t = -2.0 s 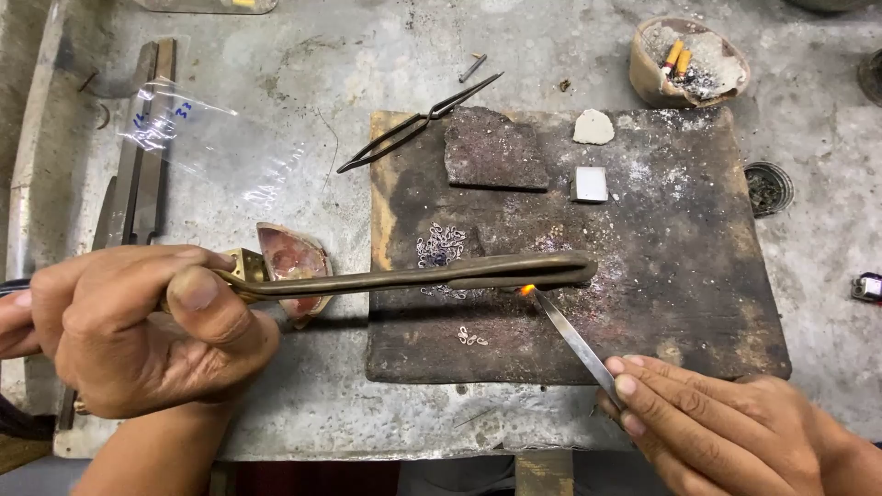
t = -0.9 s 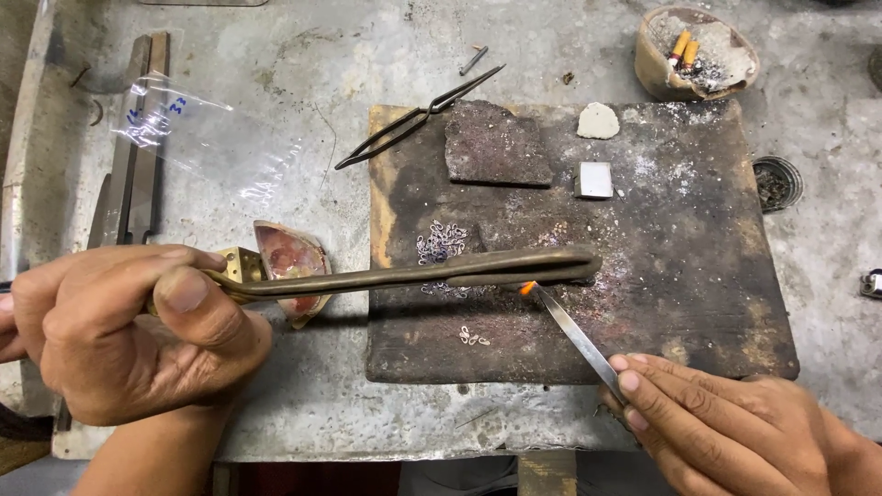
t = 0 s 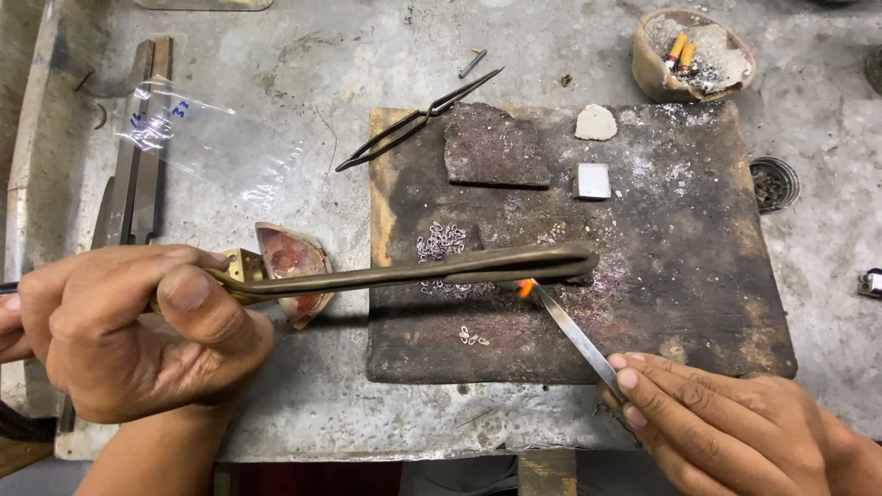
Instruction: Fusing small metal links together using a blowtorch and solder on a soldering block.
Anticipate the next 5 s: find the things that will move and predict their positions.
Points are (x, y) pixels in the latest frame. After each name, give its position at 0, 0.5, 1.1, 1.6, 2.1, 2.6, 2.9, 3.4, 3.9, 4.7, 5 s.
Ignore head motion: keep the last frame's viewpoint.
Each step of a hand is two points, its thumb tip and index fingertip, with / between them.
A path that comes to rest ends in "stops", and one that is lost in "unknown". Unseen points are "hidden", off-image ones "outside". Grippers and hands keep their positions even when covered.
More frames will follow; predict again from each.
brass blowtorch with black hose: (331, 280) (330, 281) (331, 280) (326, 275) (331, 281) (330, 285) (334, 281) (334, 282) (327, 275) (292, 222) (289, 218)
left hand: (182, 265)/(173, 269) (180, 269)/(174, 265) (178, 266)/(173, 266) (175, 262)/(169, 268) (180, 265)/(169, 272) (181, 265)/(175, 271) (182, 260)/(174, 267) (184, 263)/(181, 274) (169, 260)/(167, 269) (108, 223)/(136, 247) (110, 221)/(145, 243)
right hand: (635, 417)/(632, 384) (641, 423)/(640, 406) (637, 421)/(639, 406) (639, 422)/(642, 403) (650, 420)/(636, 381) (645, 419)/(637, 383) (642, 421)/(635, 380) (642, 418)/(633, 381) (649, 434)/(621, 384) (647, 427)/(631, 382) (637, 427)/(642, 407)

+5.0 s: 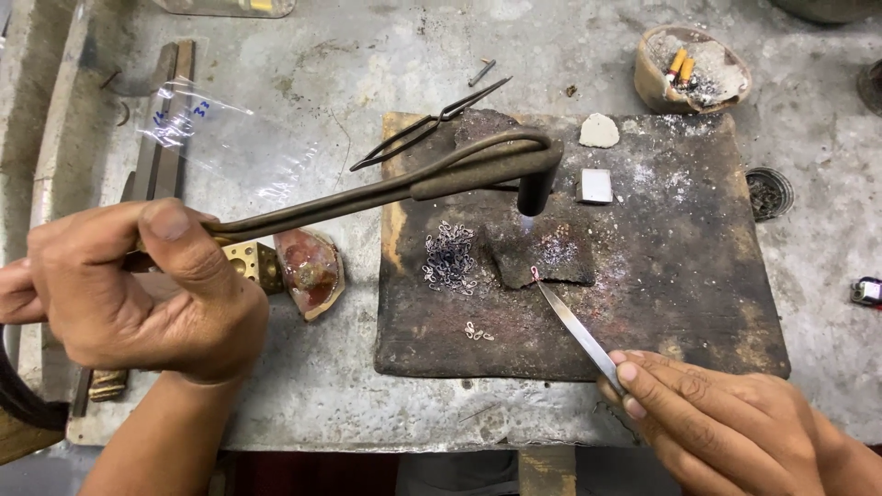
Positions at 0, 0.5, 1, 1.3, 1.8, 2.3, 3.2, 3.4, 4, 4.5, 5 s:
brass blowtorch with black hose: (310, 212) (280, 209) (220, 213) (217, 220) (240, 210) (297, 247) (318, 268) (318, 264) (303, 245) (303, 243) (330, 261)
long steel tweezers: (611, 371) (613, 359) (562, 382) (649, 381) (655, 346) (716, 320) (723, 324) (729, 316) (742, 307) (738, 308) (702, 239)
small silver link: (535, 274) (534, 278) (403, 311) hidden hidden hidden hidden hidden hidden hidden hidden
small silver link: (488, 336) (488, 336) (488, 336) (488, 336) (488, 333) (536, 278) stops
left hand: (152, 208)/(177, 231) (135, 205)/(168, 234) (76, 209)/(119, 222) (78, 216)/(126, 226) (104, 203)/(137, 222) (169, 237)/(189, 254) (196, 248)/(206, 262) (193, 245)/(207, 262) (201, 227)/(208, 248) (207, 226)/(207, 247) (234, 239)/(247, 248)
right hand: (636, 424)/(640, 405) (667, 421)/(630, 377) (594, 407)/(559, 373) (595, 379)/(611, 358) (626, 351)/(653, 338) (683, 312)/(723, 319) (685, 316)/(725, 320) (704, 317)/(736, 314) (722, 311)/(724, 304) (719, 311)/(716, 308) (716, 226)/(700, 238)

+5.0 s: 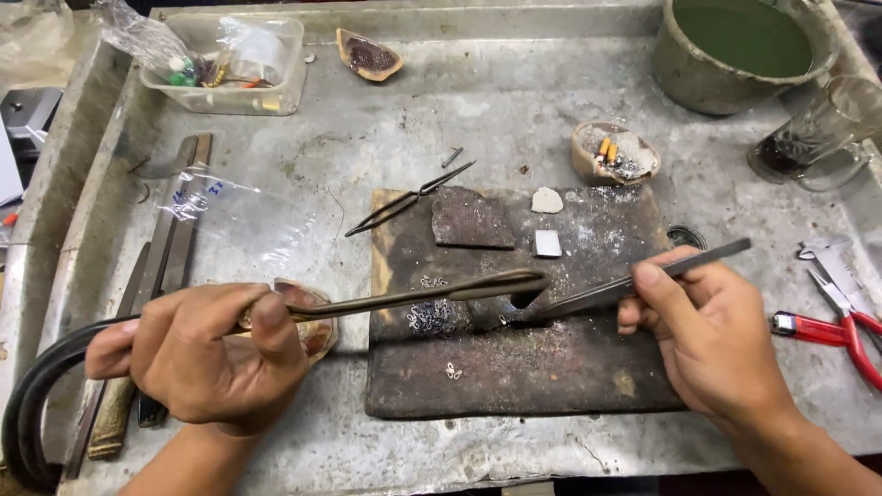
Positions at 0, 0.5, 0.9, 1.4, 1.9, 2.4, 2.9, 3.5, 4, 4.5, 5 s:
brass blowtorch with black hose: (331, 309) (332, 309) (337, 318) (342, 317) (342, 316) (341, 319) (335, 313) (336, 315) (296, 296) (304, 294) (307, 292)
long steel tweezers: (634, 282) (629, 282) (632, 282) (632, 283) (629, 282) (630, 283) (630, 282) (629, 282) (698, 211) (666, 205) (667, 205)
left hand: (255, 291)/(262, 300) (271, 285)/(276, 302) (271, 298)/(275, 308) (277, 300)/(276, 299) (275, 300)/(272, 300) (265, 301)/(265, 306) (262, 298)/(261, 300) (260, 296)/(255, 301) (187, 284)/(204, 298) (194, 281)/(208, 296) (197, 281)/(206, 295)
right hand: (643, 271)/(633, 282) (639, 268)/(628, 279) (642, 267)/(635, 278) (643, 268)/(637, 276) (641, 267)/(636, 277) (640, 266)/(635, 276) (637, 268)/(634, 279) (637, 268)/(633, 280) (683, 197)/(679, 217) (645, 189)/(640, 207) (644, 188)/(641, 206)

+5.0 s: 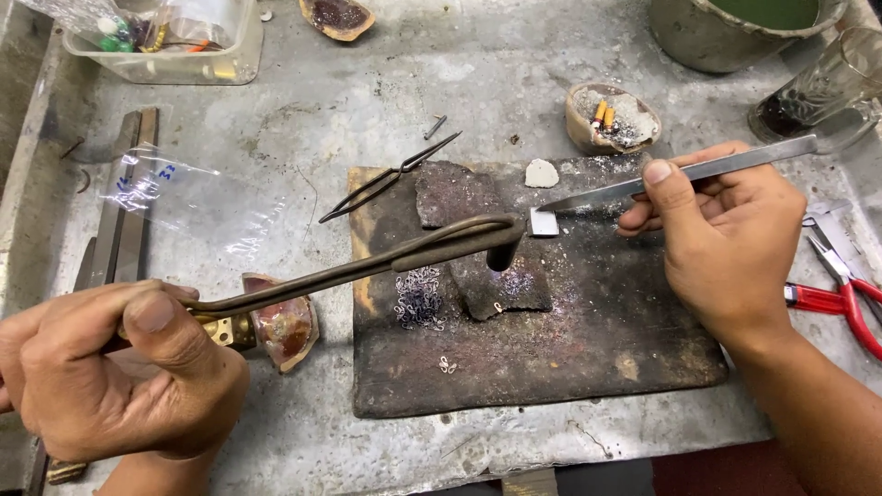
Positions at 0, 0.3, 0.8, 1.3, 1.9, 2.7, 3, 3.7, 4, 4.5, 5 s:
brass blowtorch with black hose: (276, 293) (278, 290) (297, 286) (309, 297) (304, 297) (304, 295) (305, 293) (305, 295) (305, 294) (305, 292) (293, 285)
long steel tweezers: (675, 176) (680, 176) (639, 208) (628, 210) stops
left hand: (135, 294)/(154, 305) (140, 287)/(167, 303) (201, 283)/(217, 289) (215, 298)/(203, 296) (221, 296)/(224, 292) (212, 298)/(216, 287) (220, 294)/(220, 289) (216, 299)/(220, 290) (222, 297)/(222, 289) (216, 297)/(221, 288) (204, 288)/(213, 287)
right hand: (651, 159)/(646, 179) (654, 159)/(652, 180) (636, 190)/(638, 211) (617, 198)/(620, 215) stops

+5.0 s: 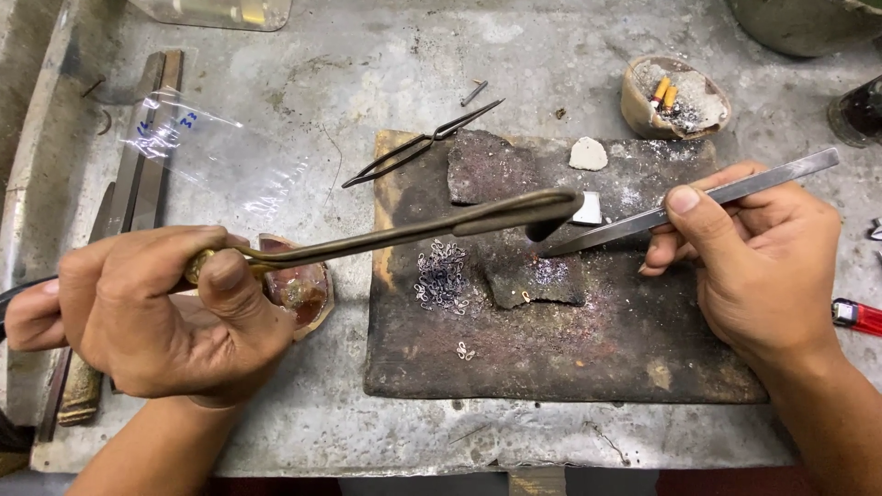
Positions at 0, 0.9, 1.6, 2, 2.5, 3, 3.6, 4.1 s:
brass blowtorch with black hose: (310, 254) (290, 263) (318, 307) (318, 306) (320, 303) stops
long steel tweezers: (686, 205) (657, 403) (599, 402) stops
left hand: (214, 249)/(226, 248) (170, 246)/(189, 264) (190, 307)/(184, 279) (187, 299)/(181, 279) (188, 286)/(183, 274) (182, 283)/(177, 272) (189, 283)/(187, 274) (189, 287)/(183, 275)
right hand: (675, 188)/(678, 210) (706, 443)/(664, 397) (620, 447)/(620, 432) (615, 442)/(616, 432) (614, 442)/(615, 428) (618, 439)/(615, 428) (613, 436)/(621, 431) (618, 438)/(623, 430)

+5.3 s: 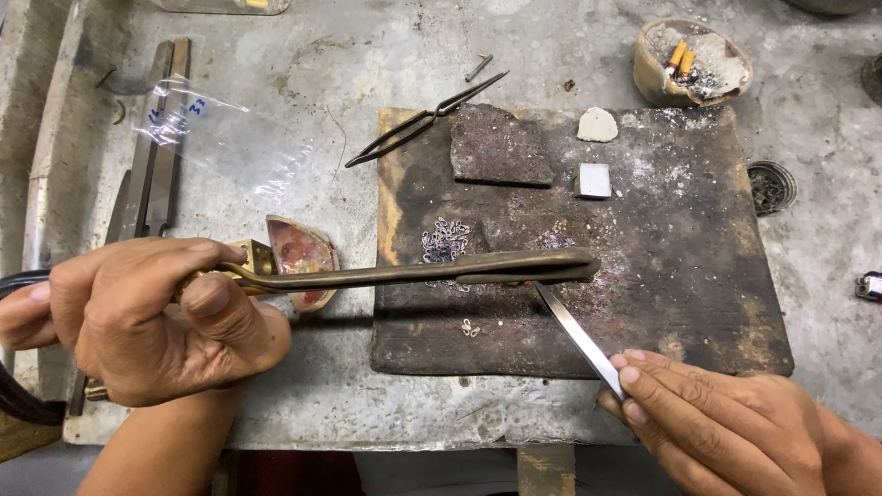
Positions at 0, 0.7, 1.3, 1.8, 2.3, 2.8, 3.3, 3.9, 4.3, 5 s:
brass blowtorch with black hose: (328, 278) (329, 276) (333, 281) (332, 279) (309, 239) (295, 206) (273, 199) (211, 222) (220, 224) (253, 214)
long steel tweezers: (611, 375) (612, 374) (612, 375) (613, 374) (613, 375) (614, 374) (617, 386) (608, 400) (650, 335) (722, 302)
small silver link: (474, 331) (474, 331) (474, 331) (474, 331) (474, 331) (474, 331) (474, 331) (474, 331) (474, 331) (540, 268)
left hand: (208, 279)/(209, 254) (211, 277)/(204, 248) (213, 277)/(208, 251) (199, 277)/(205, 246) (160, 248)/(182, 234) (143, 211)/(177, 224) (123, 205)/(165, 230) (60, 230)/(124, 226) (65, 229)/(128, 230) (105, 218)/(151, 227)
right hand: (650, 420)/(628, 387) (633, 418)/(633, 403) (638, 417)/(639, 402) (649, 416)/(639, 388) (647, 422)/(634, 377) (644, 415)/(639, 390) (648, 443)/(630, 406) (574, 404)/(596, 381) (635, 340)/(654, 333) (710, 292)/(739, 302)

